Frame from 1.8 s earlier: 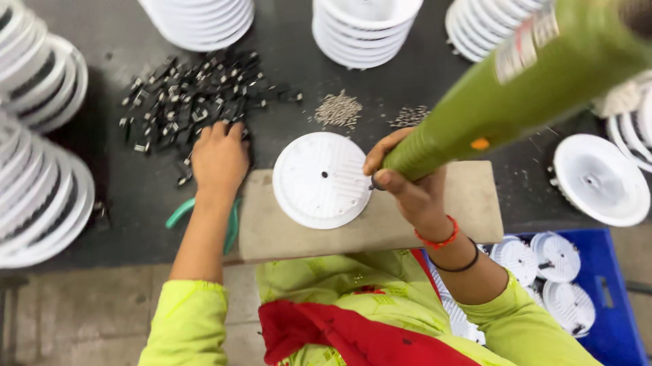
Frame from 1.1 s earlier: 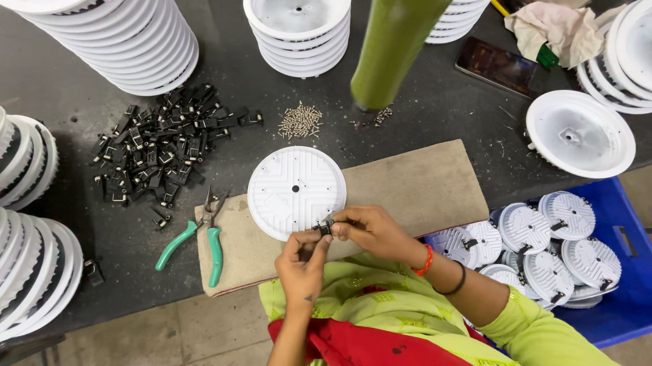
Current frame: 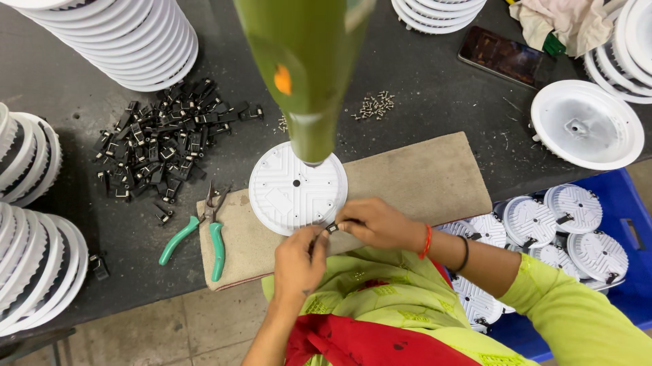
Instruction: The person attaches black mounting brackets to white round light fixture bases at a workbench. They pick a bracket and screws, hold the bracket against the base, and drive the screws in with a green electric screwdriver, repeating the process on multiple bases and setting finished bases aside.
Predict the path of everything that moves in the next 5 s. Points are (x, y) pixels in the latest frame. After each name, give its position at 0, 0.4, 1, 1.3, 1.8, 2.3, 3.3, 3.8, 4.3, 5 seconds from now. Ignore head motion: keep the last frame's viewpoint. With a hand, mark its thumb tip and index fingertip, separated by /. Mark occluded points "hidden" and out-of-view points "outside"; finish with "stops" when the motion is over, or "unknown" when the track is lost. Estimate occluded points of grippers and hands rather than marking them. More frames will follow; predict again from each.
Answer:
black mounting bracket: (331, 228) (328, 232) (349, 220) (340, 211) (339, 209) (339, 210) (347, 198) (338, 205) (333, 210) (335, 209)
left hand: (323, 234)/(322, 232) (309, 233)/(323, 237) (338, 217)/(327, 217) (334, 206)/(323, 205) (334, 205)/(327, 209) (338, 209)/(334, 210) (344, 199)/(338, 202) (337, 204)/(332, 206) (331, 206)/(326, 207) (332, 206)/(326, 205)
right hand: (342, 228)/(340, 223) (339, 239)/(335, 232) (347, 235)/(359, 227) (338, 222)/(354, 217) (348, 193)/(342, 190) (348, 197)/(347, 191) (351, 117)/(353, 113) (349, 126)/(348, 119) (340, 206)/(338, 198) (339, 201)/(336, 194)

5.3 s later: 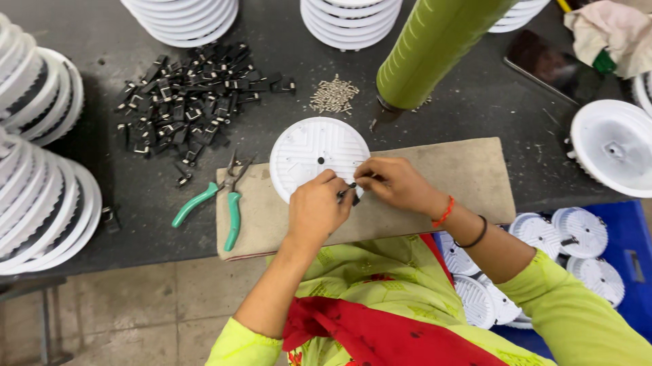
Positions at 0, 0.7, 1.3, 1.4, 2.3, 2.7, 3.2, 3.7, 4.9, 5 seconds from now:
green electric screwdriver: (433, 49) (433, 49) (433, 49) (433, 49) (485, 137) (463, 134) (469, 100) (470, 29) stops
left hand: (350, 192)/(344, 192) (355, 190)/(348, 191) (355, 192)/(347, 193) (355, 192)/(347, 194) (358, 195)/(351, 197) (363, 196)/(355, 200) (351, 203)/(340, 184) stops
right hand: (363, 183)/(358, 177) (372, 190)/(361, 181) (493, 148)/(524, 129) (504, 89)/(543, 53) (392, 159)/(414, 140) (389, 160)/(409, 141) (406, 154)/(409, 116) (391, 81)/(377, 84) (339, 103)/(342, 100) (340, 102)/(342, 98)

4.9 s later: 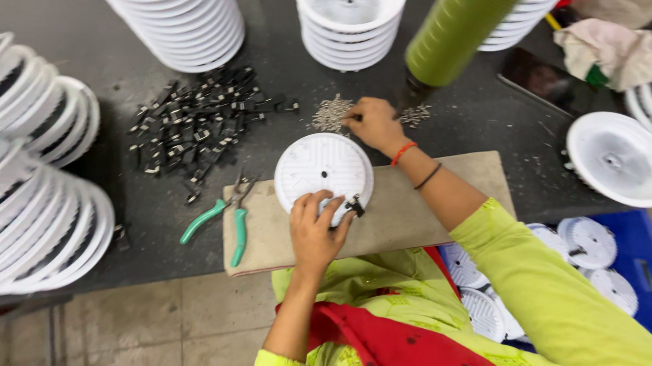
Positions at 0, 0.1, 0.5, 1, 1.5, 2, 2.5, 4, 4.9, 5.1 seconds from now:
green electric screwdriver: (453, 43) (453, 43) (453, 43) (453, 43) (429, 79) (445, 163) (439, 171) (488, 122) (471, 155) (472, 160)
white round light fixture base: (324, 179) (324, 179) (321, 180) (317, 181) (319, 181) (319, 180) (319, 179) (337, 208) (331, 193) (332, 194)
black mounting bracket: (354, 205) (354, 205) (354, 205) (354, 205) (354, 205) (354, 205) (354, 205) hidden (299, 169) (297, 170)
left hand: (351, 214)/(342, 199) (352, 213)/(343, 198) (357, 210)/(345, 192) (360, 209)/(344, 183) (375, 206)/(332, 174) (379, 203)/(335, 172) (379, 203)/(336, 171) (318, 195)/(311, 182) (324, 158)/(322, 150) (322, 160)/(315, 152)
right hand: (341, 120)/(344, 116) (342, 119)/(344, 115) (348, 122)/(348, 116) (367, 204)/(360, 198) (438, 57)/(450, 25) (417, 163)/(432, 138) (406, 171)/(424, 151) (444, 135)/(461, 113) (417, 171)/(434, 151) (423, 178)/(439, 158)

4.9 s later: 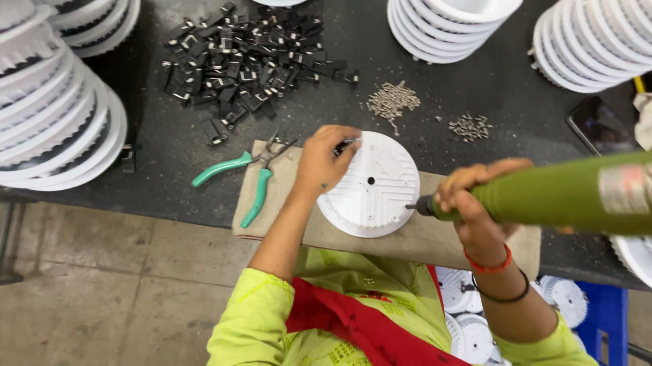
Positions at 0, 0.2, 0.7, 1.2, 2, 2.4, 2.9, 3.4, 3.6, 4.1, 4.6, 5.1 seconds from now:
green electric screwdriver: (550, 195) (557, 201) (530, 196) (631, 150) (530, 61) stops
white round light fixture base: (369, 184) (369, 185) (368, 184) (359, 166) (359, 166) (359, 166) (359, 166) (359, 166) (359, 166) (359, 166) (359, 166) (358, 161)
black mounting bracket: (340, 147) (338, 147) (339, 145) (340, 124) stops
black mounting bracket: hidden hidden hidden (258, 97) (357, 207) (372, 207) (374, 209) (374, 216) (372, 219) (371, 219) (384, 207) (377, 199)
left hand: (357, 143)/(358, 134) (354, 144)/(350, 134) (358, 140)/(353, 134) (264, 104)/(255, 80) (353, 216)/(351, 210) (366, 219)/(366, 210) (365, 215)/(364, 204) (364, 222)/(364, 214) (363, 222)/(362, 219) (356, 216)/(361, 228) (374, 204)/(359, 201) (360, 197)/(357, 189)
right hand: (460, 189)/(487, 174) (468, 199)/(494, 184) (435, 201)/(462, 184) (466, 201)/(483, 162) (365, 216)/(365, 204) (374, 220)/(379, 213) (379, 217)/(378, 205) (388, 223)/(385, 216) (384, 223)/(382, 216) (385, 226)/(380, 230) (381, 217)/(392, 220) (370, 213)/(391, 215)

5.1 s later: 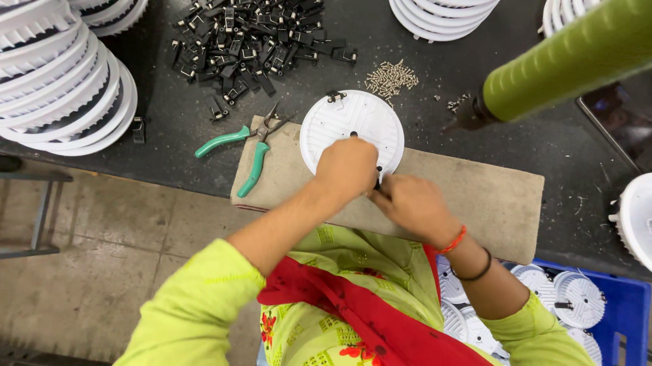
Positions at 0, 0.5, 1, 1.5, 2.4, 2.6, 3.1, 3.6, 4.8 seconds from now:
green electric screwdriver: (560, 63) (560, 63) (560, 63) (560, 63) (560, 63) (560, 63) (577, 106) (545, 153) (556, 119)
black mounting bracket: (379, 182) (374, 189) (379, 184) (381, 182) (383, 183) (382, 183) (390, 176) (391, 174) (378, 175)
left hand: (362, 180)/(360, 172) (371, 188)/(366, 188) (378, 184)/(371, 181) (380, 184)/(372, 181) (383, 180)/(375, 180) (382, 180)/(375, 180) (387, 176)/(382, 177) (384, 176)/(383, 178) (376, 188)/(373, 171)
right hand: (372, 196)/(393, 199) (395, 105)/(393, 97) (401, 111)/(404, 108) (399, 110)/(399, 105) (398, 181)/(396, 172) (399, 184)/(394, 174) (553, 99)/(592, 58) (486, 142)/(519, 122) (502, 146)/(493, 106)

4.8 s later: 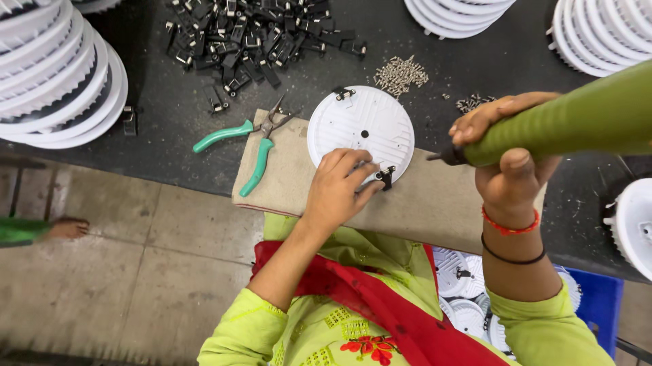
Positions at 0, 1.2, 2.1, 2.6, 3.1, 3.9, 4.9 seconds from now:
green electric screwdriver: (565, 124) (527, 38) (527, 38) (575, 125) (532, 136) (529, 160) (547, 45)
white round light fixture base: (361, 136) (349, 139) (357, 137) (361, 137) (363, 135) (367, 136) (384, 209)
left hand: (378, 186)/(376, 169) (371, 189)/(360, 152) (384, 188)/(358, 133) (390, 184)/(360, 132) (393, 185)/(363, 131) (395, 188)/(367, 133) (349, 191)/(351, 166)
right hand: (521, 153)/(510, 110) (390, 82)/(391, 81) (398, 170)/(385, 149) (501, 131)/(528, 116) (427, 152)/(440, 139) (415, 164)/(432, 153) (437, 198)/(437, 180)

